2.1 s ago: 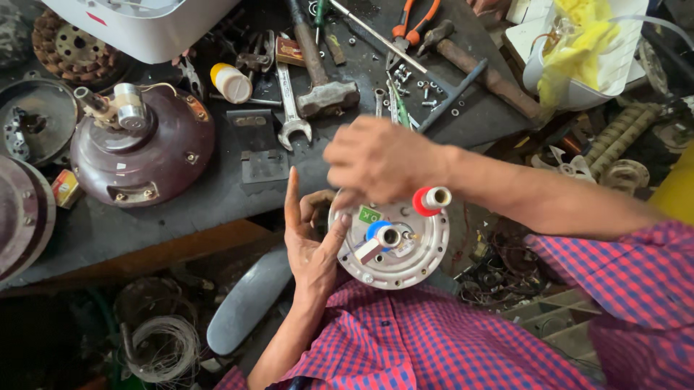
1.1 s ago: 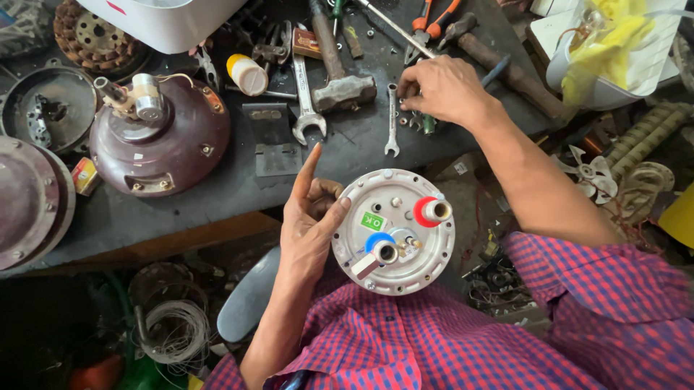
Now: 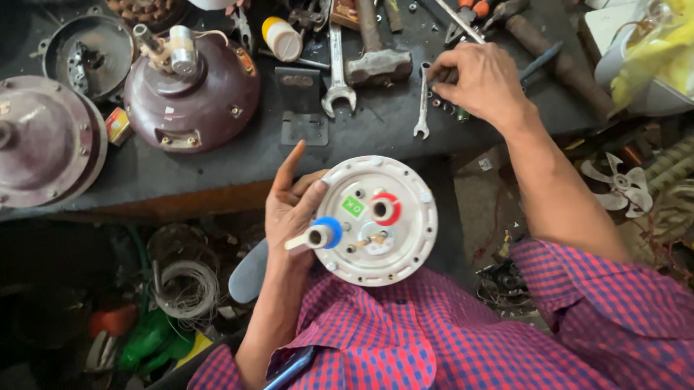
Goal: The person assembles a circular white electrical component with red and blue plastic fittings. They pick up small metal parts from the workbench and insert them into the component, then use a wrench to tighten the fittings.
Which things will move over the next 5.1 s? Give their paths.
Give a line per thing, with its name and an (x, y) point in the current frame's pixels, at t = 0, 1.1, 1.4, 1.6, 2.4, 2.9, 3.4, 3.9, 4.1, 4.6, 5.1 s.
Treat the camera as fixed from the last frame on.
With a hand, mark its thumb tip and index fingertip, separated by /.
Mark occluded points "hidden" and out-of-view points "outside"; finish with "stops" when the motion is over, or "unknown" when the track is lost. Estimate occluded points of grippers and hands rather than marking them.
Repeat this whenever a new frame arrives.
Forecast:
round white heater tank with red and blue fittings: (373, 221) (397, 238) (394, 232) (395, 225) (404, 217) (401, 218) (401, 218) (390, 220) (386, 221) stops
left hand: (324, 185)/(302, 144) (351, 205)/(311, 154) (345, 198)/(308, 155) (344, 192)/(303, 151) (356, 190)/(312, 150) (352, 186)/(306, 147) (351, 186)/(307, 148) (341, 184)/(294, 150) (338, 185)/(293, 145) (331, 186)/(290, 149) (331, 186)/(287, 149)
right hand: (435, 89)/(434, 76) (359, 199)/(346, 198) (351, 188)/(340, 183) (355, 179)/(347, 178) (357, 185)/(353, 178) (353, 184)/(344, 180) (357, 183)/(344, 187) (345, 182)/(335, 187) (346, 184)/(334, 188) (344, 185)/(330, 193) (342, 183)/(329, 197)

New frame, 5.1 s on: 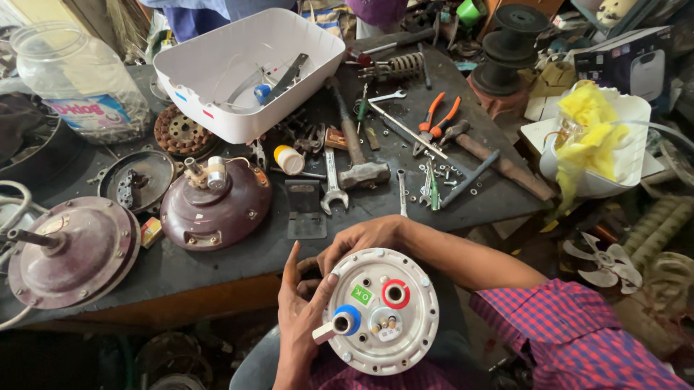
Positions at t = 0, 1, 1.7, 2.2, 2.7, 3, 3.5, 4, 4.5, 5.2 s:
round white heater tank with red and blue fittings: (380, 311) (383, 315) (384, 316) (387, 318) (390, 323) (390, 323) (391, 323) (391, 325) (389, 326) (384, 326)
left hand: (334, 278)/(296, 247) (338, 280)/(298, 245) (339, 283)/(298, 247) (342, 287)/(301, 245) (345, 289)/(305, 249) (347, 290)/(306, 246) (349, 292)/(308, 248) (349, 293)/(310, 248) (347, 294)/(306, 248) (336, 296)/(295, 247)
right hand: (343, 274)/(332, 288) (343, 276)/(326, 277) (344, 278)/(322, 279) (342, 280)/(322, 287) (344, 283)/(325, 289) (345, 286)/(326, 290) (350, 286)/(326, 289) (351, 288)/(321, 288) (352, 287)/(320, 288) (338, 290)/(315, 289)

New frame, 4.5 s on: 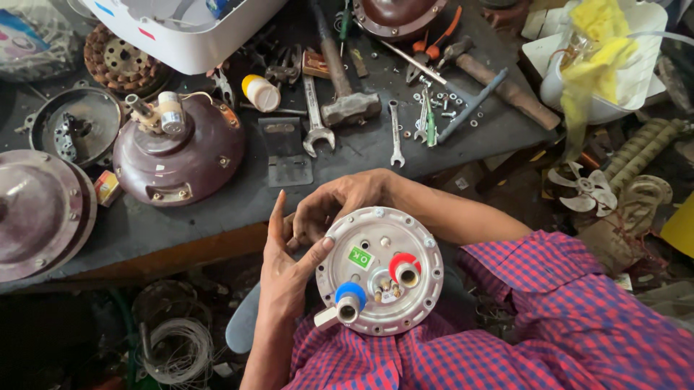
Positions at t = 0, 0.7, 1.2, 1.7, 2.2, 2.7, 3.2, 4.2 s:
round white heater tank with red and blue fittings: (380, 271) (377, 268) (374, 253) (381, 250) (383, 259) (358, 248) stops
left hand: (332, 243)/(282, 195) (320, 246)/(269, 195) (318, 242)/(261, 186) (319, 242)/(273, 187) (325, 236)/(280, 183) (312, 217)/(279, 177) (312, 216)/(276, 178) (305, 211)/(293, 172)
right hand: (337, 235)/(302, 237) (322, 238)/(297, 238) (325, 220)/(301, 218) (329, 223)/(309, 219) (328, 229)/(310, 227) (372, 133)/(361, 117) (428, 105)/(426, 94) (428, 114)/(430, 103)

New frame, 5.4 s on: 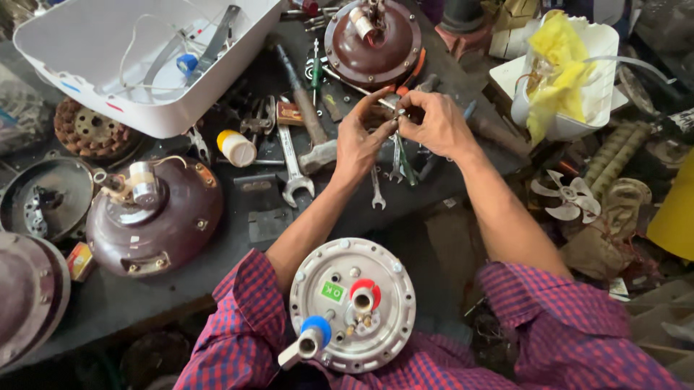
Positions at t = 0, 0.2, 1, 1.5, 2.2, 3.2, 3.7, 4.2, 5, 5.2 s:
round white heater tank with red and blue fittings: (352, 304) (352, 304) (352, 304) (352, 304) (352, 304) (361, 315) (362, 310) (370, 301) (373, 302) (362, 316)
small silver bolt: (396, 115) (394, 110) (393, 109) (391, 111) (403, 120) (376, 261) hidden hidden (384, 248) (379, 263)
left hand: (395, 125)/(388, 91) (389, 116)/(376, 84) (387, 111)/(368, 82) (386, 112)/(370, 86) (395, 119)/(386, 90) (347, 276)/(372, 216) (346, 267)/(372, 210) (346, 259)/(372, 206) (359, 257)/(363, 200) (371, 279)/(361, 210)
right hand: (401, 122)/(402, 111) (402, 114)/(400, 101) (399, 115)/(403, 102) (397, 117)/(401, 107) (409, 132)/(411, 117) (390, 264)/(379, 254) (383, 268)/(377, 257) (382, 255)/(385, 244) (382, 252)/(385, 246) (375, 265)/(375, 247)

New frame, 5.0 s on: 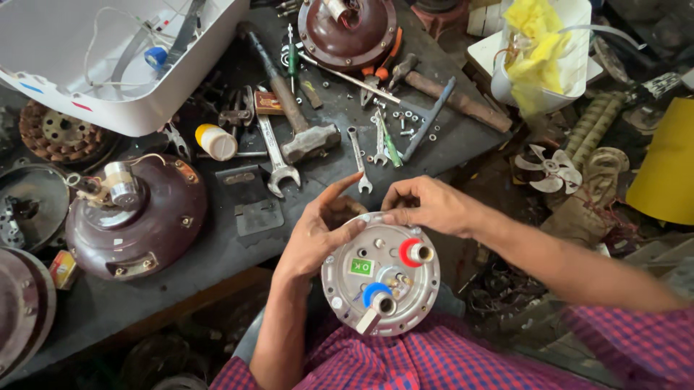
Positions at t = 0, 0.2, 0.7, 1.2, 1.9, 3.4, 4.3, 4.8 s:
round white heater tank with red and blue fittings: (381, 273) (372, 288) (364, 291) (349, 293) (319, 295) (327, 292) stops
small silver bolt: (387, 219) (384, 234) hidden hidden hidden hidden hidden hidden
left hand: (366, 228)/(363, 173) (380, 248)/(362, 183) (378, 244)/(339, 195) (370, 244)/(344, 190) (336, 262)/(336, 205) (346, 261)/(340, 204) stops
right hand: (386, 223)/(387, 217) (381, 235)/(377, 219) (392, 230)/(378, 224) (396, 263)/(376, 246) (410, 196)/(404, 186) (360, 245)/(349, 226) (354, 249)/(338, 222) (354, 237)/(337, 227)

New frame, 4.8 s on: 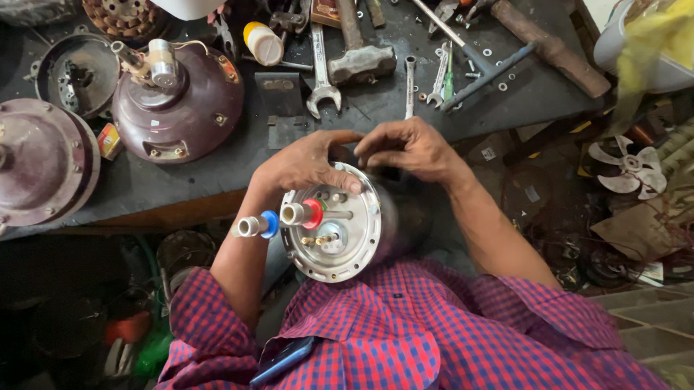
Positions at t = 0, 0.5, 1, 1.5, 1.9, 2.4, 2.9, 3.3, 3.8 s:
left hand: (357, 197)/(366, 138) (363, 195)/(369, 137) (362, 191)/(375, 134) (360, 190)/(376, 126) (359, 188)/(374, 126) stops
right hand: (374, 172)/(360, 158) (377, 188)/(356, 159) (374, 172)/(361, 141) (372, 182)/(360, 147) (372, 183)/(368, 157) (370, 181)/(363, 172) stops

